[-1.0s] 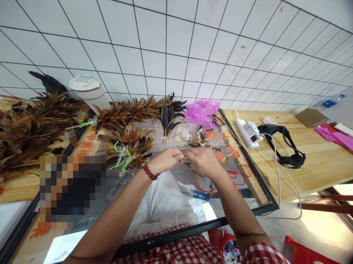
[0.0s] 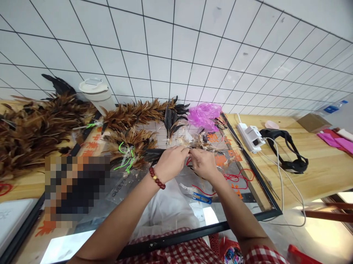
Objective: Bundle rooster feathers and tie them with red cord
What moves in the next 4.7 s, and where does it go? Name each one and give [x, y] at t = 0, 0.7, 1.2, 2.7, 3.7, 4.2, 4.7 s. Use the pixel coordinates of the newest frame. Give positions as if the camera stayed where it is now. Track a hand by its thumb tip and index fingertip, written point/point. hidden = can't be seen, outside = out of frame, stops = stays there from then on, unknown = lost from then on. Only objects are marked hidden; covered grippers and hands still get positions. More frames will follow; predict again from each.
small black feather bundle: [161, 155] [174, 171] hidden [172, 163] [174, 168] [173, 169] [172, 170]
short red cord: [188, 159] [193, 154] [189, 156] [185, 145] [188, 152] [186, 163] [185, 154]
left hand: [186, 155]/[190, 154] [193, 153]/[189, 157] [189, 158]/[188, 164] [183, 141]/[183, 144] [191, 148]/[188, 153] [194, 158]/[191, 164] [190, 147]/[188, 148]
right hand: [193, 156]/[190, 158] [197, 149]/[194, 151] [199, 151]/[195, 154] [192, 150]/[191, 154] [193, 147]/[192, 148] [193, 147]/[195, 152] [188, 157]/[191, 161]

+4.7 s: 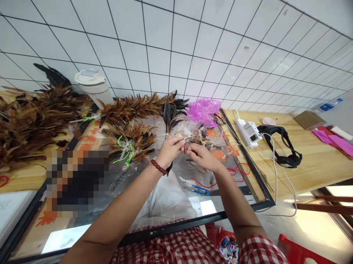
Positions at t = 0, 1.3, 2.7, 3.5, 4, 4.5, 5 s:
small black feather bundle: [171, 163] [176, 158] [179, 154] [181, 147] [179, 144] [179, 144] [182, 140]
short red cord: [184, 147] [188, 146] [189, 139] [188, 140] [182, 142] [184, 152] [183, 147]
left hand: [189, 141]/[187, 142] [192, 145]/[189, 146] [189, 143]/[186, 147] [191, 145]/[187, 148] [188, 145]/[184, 147] [187, 154]/[183, 157] [185, 145]/[182, 151]
right hand: [188, 151]/[190, 155] [193, 143]/[190, 145] [192, 143]/[192, 147] [197, 137]/[198, 141] [190, 145]/[191, 147] [187, 147]/[185, 148] [186, 147]/[185, 149]

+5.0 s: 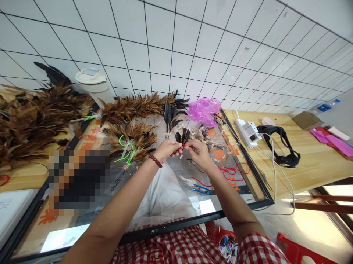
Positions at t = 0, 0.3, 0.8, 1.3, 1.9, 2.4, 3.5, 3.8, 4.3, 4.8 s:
small black feather bundle: [183, 139] [183, 140] [181, 136] [184, 138] [191, 139] [190, 138] [180, 142] [175, 142] [172, 142] [166, 142]
short red cord: [183, 147] [185, 147] [182, 145] [182, 146] [180, 144] [178, 145] [176, 146] [179, 148] [181, 151] [179, 153]
left hand: [185, 145]/[182, 150] [186, 149]/[184, 150] [182, 146]/[179, 144] [179, 145]/[182, 144] [175, 141]/[174, 141] [182, 146]/[177, 143] [175, 147]/[174, 150] [180, 148]/[177, 152] [182, 154]/[181, 154] [181, 153]/[177, 153]
right hand: [187, 147]/[185, 148] [188, 146]/[187, 147] [187, 148]/[186, 149] [183, 146]/[180, 142] [187, 148]/[186, 149] [185, 151]/[184, 152] [185, 147]/[181, 146] [185, 147]/[183, 147] [185, 151]/[178, 146] [182, 153]/[179, 154]

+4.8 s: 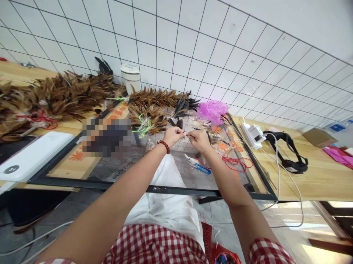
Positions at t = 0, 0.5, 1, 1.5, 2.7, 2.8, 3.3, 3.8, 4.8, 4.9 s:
small black feather bundle: [176, 124] [177, 123] [197, 133] [198, 133] [178, 125] [182, 124] [181, 111] [184, 104] [197, 97] [191, 102]
black feather bundle with pale base: [180, 109] [180, 109] [180, 109] [180, 109] [180, 109] [180, 109] [180, 109] [187, 102] [198, 100] [192, 105]
short red cord: [185, 136] [186, 136] [186, 136] [185, 138] [185, 134] [183, 132] [174, 121] [182, 110] [203, 84] [194, 91]
right hand: [189, 137]/[186, 138] [188, 137]/[185, 136] [187, 135]/[184, 136] [186, 136]/[186, 137] [183, 134]/[187, 131] [188, 133]/[191, 129] [180, 113]/[180, 111] [186, 105]/[181, 103] [200, 96]/[197, 95] [195, 101]/[193, 98]

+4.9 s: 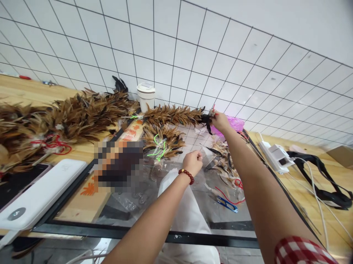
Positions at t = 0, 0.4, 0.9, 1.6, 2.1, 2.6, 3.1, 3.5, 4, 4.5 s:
small black feather bundle: [208, 120] [227, 133] [224, 131] [218, 129] [196, 129] [199, 130] stops
black feather bundle with pale base: [208, 122] [226, 135] hidden hidden [199, 126] [203, 128] stops
short red cord: [213, 109] hidden hidden hidden [182, 127] stops
small tuft of pale brown feathers: hidden hidden hidden hidden hidden hidden hidden hidden [234, 156] [224, 154]
right hand: [212, 119]/[210, 116] [229, 130]/[229, 132] unknown

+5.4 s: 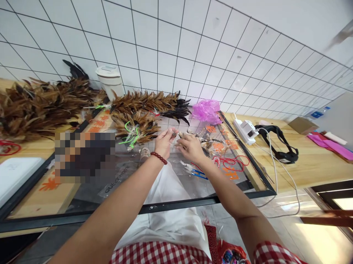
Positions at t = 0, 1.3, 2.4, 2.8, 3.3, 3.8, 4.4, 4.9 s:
small tuft of pale brown feathers: [175, 136] [180, 137] [180, 140] [182, 141] [179, 139] [177, 138] [178, 137] [183, 138]
left hand: [173, 127]/[174, 129] [181, 133]/[180, 134] [185, 136]/[184, 137] [185, 138]/[184, 141] [182, 134]/[180, 136] [179, 132]/[177, 135] [179, 132]/[177, 135] [184, 136]/[182, 138]
right hand: [178, 147]/[176, 144] [208, 130]/[205, 128] [186, 137]/[181, 133] [194, 134]/[191, 131] [193, 140]/[193, 142] [192, 137]/[192, 140] [180, 140]/[183, 142] [185, 137]/[186, 139]

